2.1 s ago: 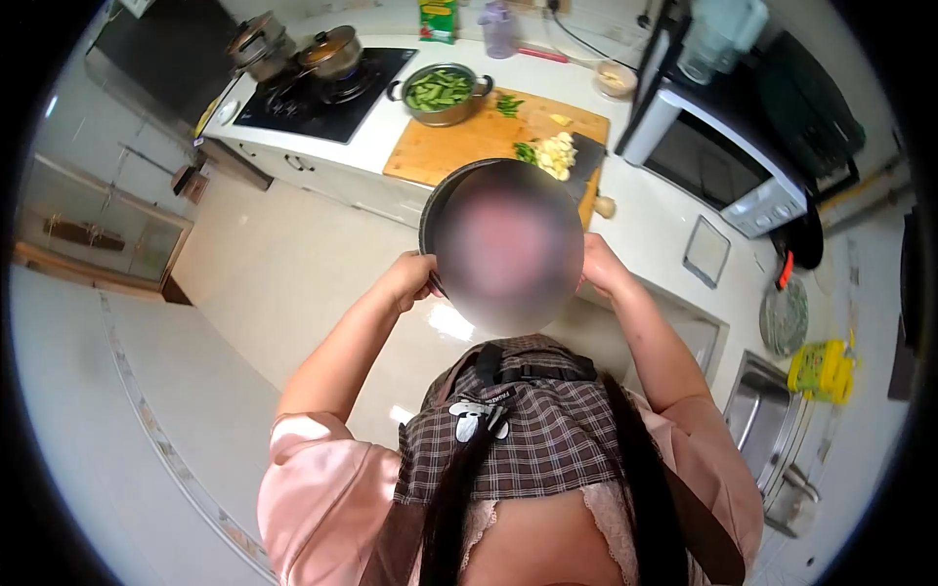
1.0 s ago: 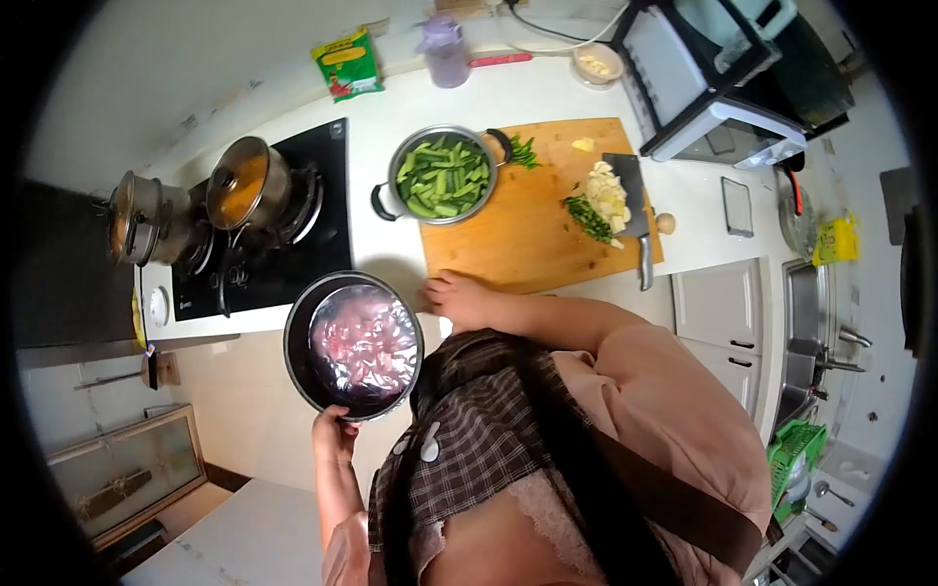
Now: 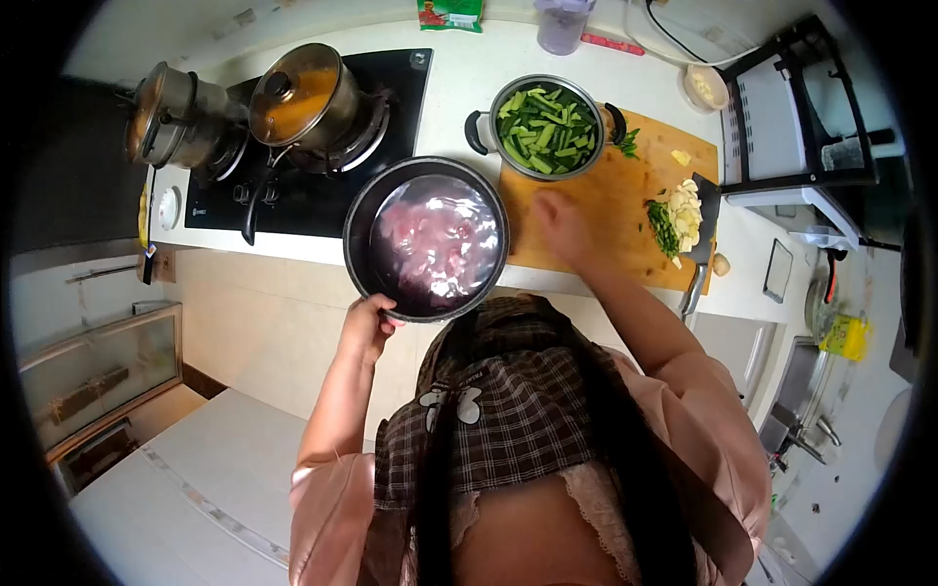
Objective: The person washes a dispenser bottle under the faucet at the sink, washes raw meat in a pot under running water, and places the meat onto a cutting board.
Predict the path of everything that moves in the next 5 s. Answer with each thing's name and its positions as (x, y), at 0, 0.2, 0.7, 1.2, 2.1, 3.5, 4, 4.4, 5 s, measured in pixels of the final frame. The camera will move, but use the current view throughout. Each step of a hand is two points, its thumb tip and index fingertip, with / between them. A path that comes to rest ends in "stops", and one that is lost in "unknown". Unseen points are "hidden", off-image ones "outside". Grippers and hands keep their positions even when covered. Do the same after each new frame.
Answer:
black pot: (427, 239) (429, 224) stops
large handful of raw meat: (435, 239) (440, 223) (426, 214) (428, 215) (427, 216) (430, 220) (430, 221) (425, 219) (571, 221)
left hand: (388, 301)/(391, 302) (390, 282)/(392, 284) (379, 268)/(354, 239) (377, 192)/(407, 182) (388, 198)/(397, 194) (415, 204)/(405, 201) (418, 206)/(407, 201) (405, 214)/(397, 206) (586, 237)/(565, 201)
right hand: (534, 209)/(536, 198) (566, 160)/(554, 178) (442, 200)/(447, 200) (387, 167)/(401, 176) (423, 206)/(407, 195) (437, 211)/(425, 196) (440, 213)/(429, 199) (431, 228)/(422, 202) (589, 211)/(574, 195)

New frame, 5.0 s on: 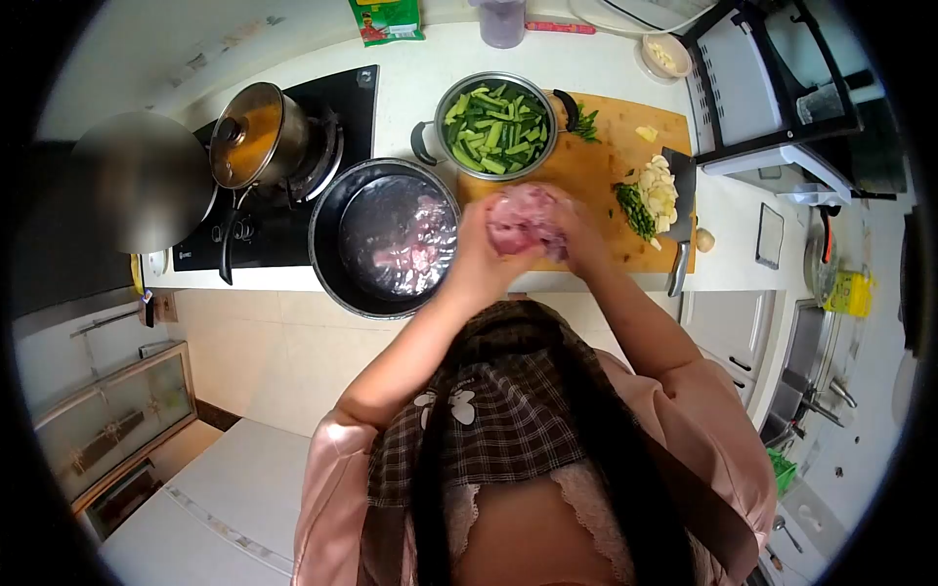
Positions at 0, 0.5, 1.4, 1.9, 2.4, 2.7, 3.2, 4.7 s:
small handful of raw meat: (413, 249) (413, 249) (416, 237) (421, 241) (405, 246) (397, 241) (386, 230) (532, 194)
left hand: (534, 239)/(509, 204) (524, 241)/(516, 196) (412, 265)/(404, 247) (419, 282)/(402, 240) (416, 253)/(413, 230) (406, 256)/(390, 228) (401, 252)/(387, 232) (544, 210)/(501, 175)
right hand: (538, 210)/(523, 195) (554, 230)/(551, 198) (545, 145)/(543, 152) (413, 238)/(423, 206) (372, 229)/(377, 228) (365, 234)/(374, 228) (376, 238)/(389, 225) (546, 188)/(557, 168)

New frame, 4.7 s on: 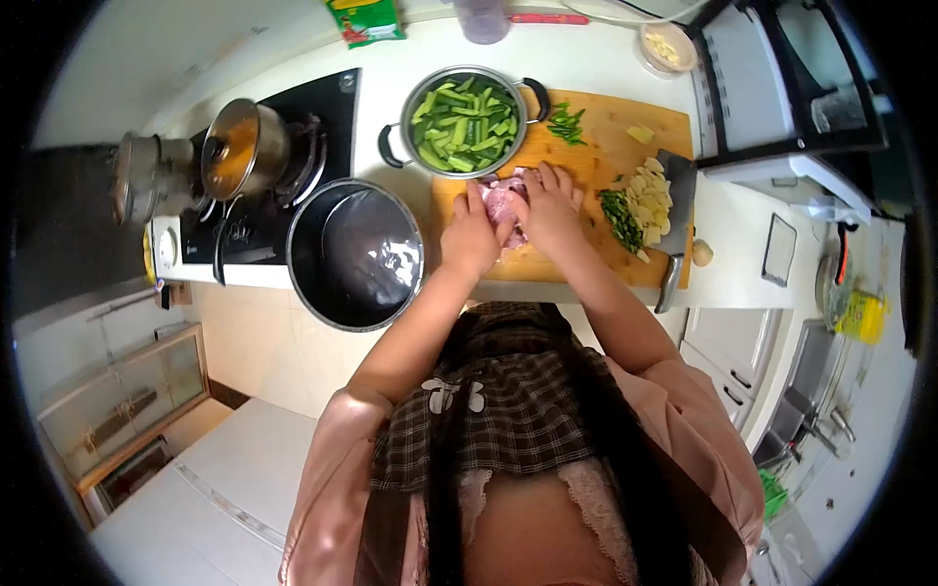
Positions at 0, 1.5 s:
black pot: (356, 255) (671, 377)
left hand: (510, 221)/(467, 183) (599, 401)/(605, 407)
right hand: (512, 198)/(528, 174) (680, 420)/(664, 413)

